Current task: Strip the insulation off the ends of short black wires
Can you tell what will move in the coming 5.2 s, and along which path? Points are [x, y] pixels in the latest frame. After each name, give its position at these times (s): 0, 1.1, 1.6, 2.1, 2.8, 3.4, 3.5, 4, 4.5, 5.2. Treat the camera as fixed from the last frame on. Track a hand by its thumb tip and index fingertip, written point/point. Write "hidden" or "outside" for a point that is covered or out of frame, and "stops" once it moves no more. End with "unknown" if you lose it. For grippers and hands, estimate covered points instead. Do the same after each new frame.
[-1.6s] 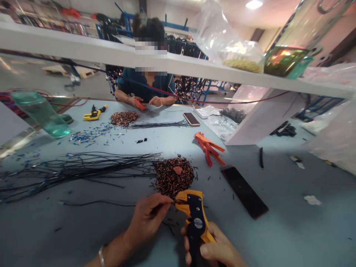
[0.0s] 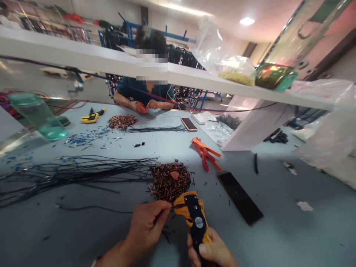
yellow and black wire stripper: [197, 222] [198, 219] [183, 225] [179, 229] [178, 229] [182, 225] [193, 222] [201, 218] [193, 228] [190, 232]
short black wire: [112, 211] [111, 211] [114, 213] [118, 213] [117, 213] [112, 209] [111, 208] [111, 207] [116, 205] [121, 205]
left hand: [167, 208]/[172, 212] [167, 207]/[170, 211] [176, 216]/[176, 218] [181, 228]/[177, 226] [178, 227]/[177, 228] [168, 212]/[171, 211] [163, 205]/[166, 203] [161, 202]/[166, 203] [164, 206]/[169, 208] [165, 210]/[170, 212]
right hand: [201, 248]/[190, 243] [202, 244]/[186, 227] [185, 246]/[178, 218] [188, 247]/[179, 216] [187, 245]/[178, 227] [187, 240]/[181, 219] [191, 234]/[188, 215] [207, 246]/[188, 223] [200, 261]/[181, 235] outside/[178, 240]

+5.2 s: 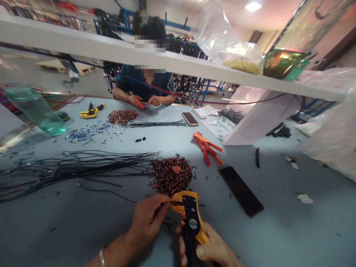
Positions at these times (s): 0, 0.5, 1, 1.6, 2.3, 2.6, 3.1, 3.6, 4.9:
yellow and black wire stripper: [192, 223] [193, 227] [193, 227] [202, 214] [208, 212] [199, 217] [195, 215] [180, 226] [202, 207]
short black wire: [123, 198] [125, 197] [125, 196] [129, 193] [127, 196] [126, 195] [129, 197] [135, 196] [129, 193]
left hand: [167, 203]/[171, 205] [168, 204]/[172, 208] [168, 204]/[170, 207] [168, 203]/[173, 206] [166, 205]/[171, 206] [166, 201]/[168, 202] [169, 206]/[172, 211] [181, 221]/[177, 225] [167, 201]/[170, 202]
right hand: [199, 257]/[179, 231] [195, 256]/[183, 236] [191, 249]/[188, 238] [201, 237]/[195, 231] [212, 239]/[198, 223] [201, 247]/[187, 224] [189, 239]/[184, 223] [189, 246]/[178, 213] [194, 223]/[189, 214]

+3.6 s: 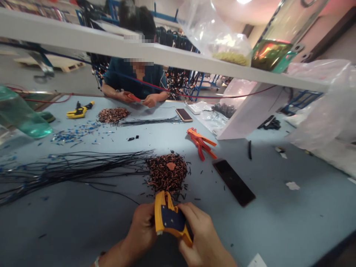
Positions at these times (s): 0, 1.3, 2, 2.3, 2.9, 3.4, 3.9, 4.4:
yellow and black wire stripper: [176, 222] [196, 202] [190, 212] [187, 215] [189, 219] [190, 224] [190, 223] [190, 219]
left hand: [175, 218]/[171, 222] [162, 198]/[165, 199] [160, 197]/[167, 196] [161, 199]/[167, 199] [163, 203]/[168, 206] [163, 205]/[169, 209] [163, 204]/[168, 207] [164, 202]/[169, 204]
right hand: [185, 241]/[173, 210] [189, 218]/[184, 210] [193, 236]/[179, 222] [190, 242]/[176, 225] [192, 253]/[175, 231] [194, 261]/[175, 235] [188, 248]/[181, 232] [186, 239]/[184, 230]

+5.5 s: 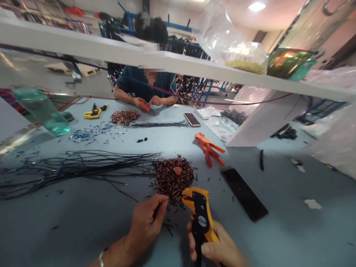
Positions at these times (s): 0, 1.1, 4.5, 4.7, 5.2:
yellow and black wire stripper: [201, 221] [180, 224] hidden hidden [212, 204]
short black wire: [131, 197] [138, 197] hidden hidden [127, 197]
left hand: [166, 201]/[169, 202] [179, 217]/[180, 219] unknown
right hand: [203, 250]/[190, 229] [189, 238]/[181, 209] unknown

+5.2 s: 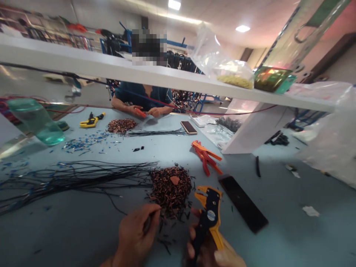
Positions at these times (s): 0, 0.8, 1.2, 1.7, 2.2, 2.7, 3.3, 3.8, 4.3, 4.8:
yellow and black wire stripper: [210, 217] [176, 259] [180, 246] [191, 229] [191, 235] [189, 239] [189, 241] [189, 242] [194, 231] [196, 224]
short black wire: [121, 212] [123, 210] [126, 209] [123, 210] [129, 210] stops
left hand: [157, 212]/[160, 212] [160, 210]/[162, 212] [161, 215]/[164, 215] [157, 210]/[160, 216] [162, 215]/[166, 219] [163, 217]/[167, 221] [163, 217]/[167, 221] [163, 216]/[167, 220] [165, 214]/[170, 218] [164, 216]/[171, 216]
right hand: [219, 262]/[198, 221] outside/[178, 232] [187, 266]/[179, 226] outside/[182, 239] outside/[182, 244] outside/[181, 248] outside/[180, 252] outside/[186, 255] outside/[190, 253] [202, 255]/[190, 249]

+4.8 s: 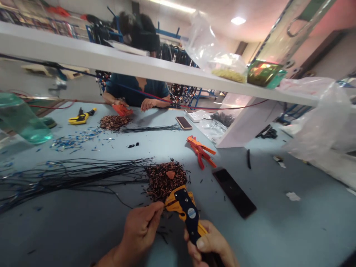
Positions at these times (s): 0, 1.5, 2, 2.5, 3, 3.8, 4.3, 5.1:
yellow and black wire stripper: [191, 214] [176, 240] [178, 244] [177, 247] [196, 214] [194, 231] [178, 235] [178, 232]
short black wire: [126, 205] [116, 204] [116, 207] [111, 208] [115, 206] [119, 207] [122, 205] [125, 205]
left hand: [160, 210]/[167, 209] [145, 197]/[146, 195] [145, 197]/[148, 196] [146, 197]/[149, 197] [149, 201]/[152, 205] [154, 204]/[156, 209] [156, 207]/[159, 213] [162, 210]/[166, 215]
right hand: [197, 242]/[186, 237] [174, 264]/[179, 228] [258, 175]/[257, 157] [185, 258]/[182, 228] [208, 243]/[183, 215] [189, 253]/[183, 221] [186, 247]/[181, 218] [193, 244]/[181, 215]

